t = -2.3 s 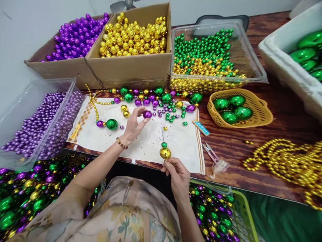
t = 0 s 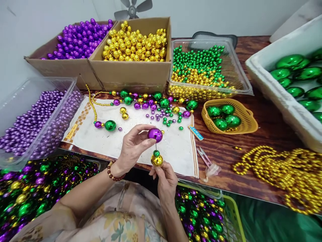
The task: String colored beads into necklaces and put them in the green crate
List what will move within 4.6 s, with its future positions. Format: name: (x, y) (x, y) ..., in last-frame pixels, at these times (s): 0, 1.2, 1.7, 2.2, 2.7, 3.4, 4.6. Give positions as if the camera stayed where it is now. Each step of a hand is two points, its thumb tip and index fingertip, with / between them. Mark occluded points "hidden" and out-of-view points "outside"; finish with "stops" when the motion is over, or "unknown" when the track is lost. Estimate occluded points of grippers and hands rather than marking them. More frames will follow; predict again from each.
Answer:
long beading needle: (156, 147) (170, 143) (177, 142) (176, 141) (177, 141) (175, 141) (166, 145)
large gold bead: (157, 161) (173, 154) (179, 153) (178, 152) (179, 153) (178, 153) (171, 158)
small green bead: (156, 153) (171, 147) (178, 145) (176, 144) (177, 144) (176, 144) (168, 149)
large purple bead: (155, 135) (169, 138) (177, 135) (175, 135) (176, 135) (174, 134) (164, 139)
small gold bead: (163, 132) (163, 132) (163, 132) (163, 132) (163, 132) hidden (159, 125)
left hand: (154, 139)/(152, 129) (161, 127)/(162, 125) (158, 119)/(159, 118) (156, 125)/(158, 124) (157, 125)/(160, 124) (162, 130)/(164, 129) (159, 123)/(161, 121)
right hand: (158, 165)/(155, 168) (174, 161)/(172, 163) (180, 161)/(179, 162) (180, 161)/(178, 162) (180, 161)/(178, 163) (180, 161)/(178, 163) (175, 167)/(172, 170)

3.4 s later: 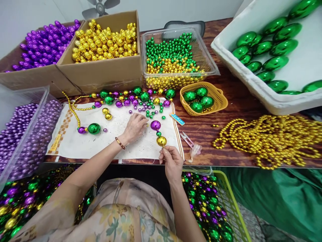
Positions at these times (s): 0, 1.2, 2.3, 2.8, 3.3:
long beading needle: (158, 131) (149, 137) (159, 132) hidden hidden
large gold bead: (162, 141) (151, 147) (134, 147) stops
small green bead: (159, 134) (148, 139) (140, 142) stops
large purple bead: (155, 125) (143, 131) (146, 136) (147, 141) (149, 141)
small gold bead: hidden (137, 118) (155, 129) (158, 136) (161, 137)
left hand: (145, 123)/(148, 122) (137, 117)/(138, 115) (155, 127)/(159, 127) (159, 135)/(160, 138) (167, 137)/(163, 139)
right hand: (164, 148)/(163, 151) (159, 155)/(157, 158) (162, 133)/(161, 133) (171, 130)/(173, 133) (168, 130)/(170, 134)

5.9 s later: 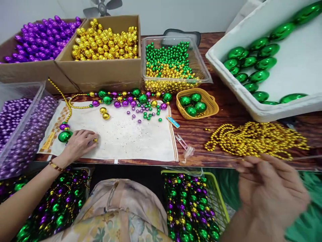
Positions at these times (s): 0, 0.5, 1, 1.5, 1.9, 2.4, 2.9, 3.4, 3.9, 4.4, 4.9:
long beading needle: (287, 159) (195, 138) (198, 143) (155, 133) (152, 120) (154, 117) (154, 121) (144, 141) (137, 145) (138, 143) (140, 149)
extra-large green bead: hidden hidden hidden (132, 136) (133, 143) (142, 145) (140, 146) (126, 124) (122, 118) (127, 124) (129, 135)
left hand: (97, 141)/(99, 136) (194, 112)/(189, 108) (205, 112)/(202, 105) (132, 139)/(134, 128) (135, 148)/(136, 135) (148, 155)/(143, 135) (142, 155)/(139, 136) (124, 129)/(124, 116) (117, 118)/(121, 110) (122, 125)/(126, 114) (128, 144)/(127, 124)
right hand: (244, 156)/(251, 155) (183, 160)/(182, 155) (182, 162)/(186, 161) (152, 150)/(153, 148) (148, 137)/(149, 135) (150, 134)/(151, 134) (150, 136)/(149, 134) (144, 160)/(142, 158) (141, 163)/(138, 163) (140, 160)/(137, 159) (139, 158)/(136, 157)

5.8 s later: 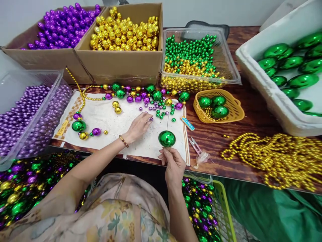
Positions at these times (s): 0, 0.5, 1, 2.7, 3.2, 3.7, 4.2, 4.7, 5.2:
long beading needle: (168, 128) (159, 135) (154, 137) hidden hidden hidden (161, 133) (156, 139) (152, 141)
extra-large green bead: (167, 138) (162, 145) (157, 147) hidden hidden (108, 131) stops
small light purple bead: (151, 119) (152, 117) (146, 119) (116, 127) (117, 130) (117, 132) stops
large gold bead: (118, 110) (118, 110) (118, 110) (118, 110) (118, 110) (119, 110) (131, 114) (146, 121) (145, 116)
left hand: (153, 123)/(156, 119) (152, 114)/(153, 114) (148, 115)/(149, 115) (120, 128)/(120, 128) (121, 133)/(120, 131) (118, 109)/(116, 106) (131, 118)/(131, 111) (148, 127)/(146, 114) (146, 120)/(148, 110)
right hand: (164, 149)/(162, 151) (164, 156)/(161, 160) (161, 159)/(158, 163) unknown

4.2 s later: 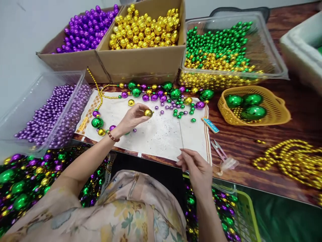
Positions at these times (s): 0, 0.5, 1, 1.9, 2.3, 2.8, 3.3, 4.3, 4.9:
long beading needle: (181, 134) (174, 140) (170, 142) (170, 141) (173, 143) (172, 142) (171, 143) (168, 143) (165, 144)
large gold bead: (148, 113) (166, 121) (165, 116) (169, 119) (176, 128) (172, 126) (173, 124) (169, 125) (168, 125)
left hand: (149, 117)/(148, 110) (169, 127)/(166, 113) (167, 120)/(169, 109) (169, 119)/(172, 111) (178, 135)/(179, 120) (174, 131)/(174, 116) (176, 129)/(175, 115) (174, 128)/(167, 118) (174, 129)/(166, 119)
right hand: (182, 152)/(181, 150) (179, 159)/(174, 155) (174, 161)/(169, 157) (173, 159)/(168, 156) (173, 157)/(169, 154) (173, 157)/(168, 154) (172, 157)/(167, 156) (170, 157)/(164, 156) (166, 158)/(160, 157)

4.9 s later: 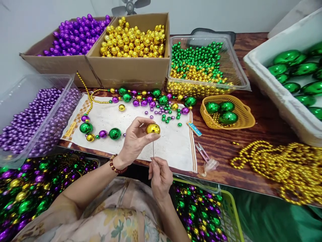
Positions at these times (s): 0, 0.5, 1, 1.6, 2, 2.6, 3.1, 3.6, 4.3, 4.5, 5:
long beading needle: (153, 148) (157, 147) (154, 149) (155, 149) (153, 145) (155, 141) (158, 141) (178, 132) (173, 138) (169, 143) (155, 148)
large gold bead: (153, 130) (155, 131) (152, 130) (154, 132) (149, 123) (130, 109) stops
large gold bead: (122, 108) (122, 108) (122, 108) (122, 108) (122, 108) (122, 108) (126, 106) (167, 145) (163, 137) (162, 137) (154, 125)
left hand: (159, 133)/(152, 123) (155, 132)/(157, 121) (157, 132)/(155, 125) (161, 135)/(156, 126) (151, 121)/(149, 117) (120, 103)/(120, 101) (128, 110)/(127, 104) (164, 151)/(168, 138) (160, 142)/(162, 131) (160, 141)/(162, 131) (153, 125)/(152, 119)
right hand: (154, 161)/(149, 161) (157, 160)/(153, 160) (155, 165)/(151, 164) (155, 164)/(151, 163) (156, 161)/(152, 162) (159, 158)/(157, 159) (159, 157)/(157, 157) (167, 149)/(167, 149) (166, 157)/(164, 156) (165, 163)/(162, 160) (157, 169)/(154, 167)

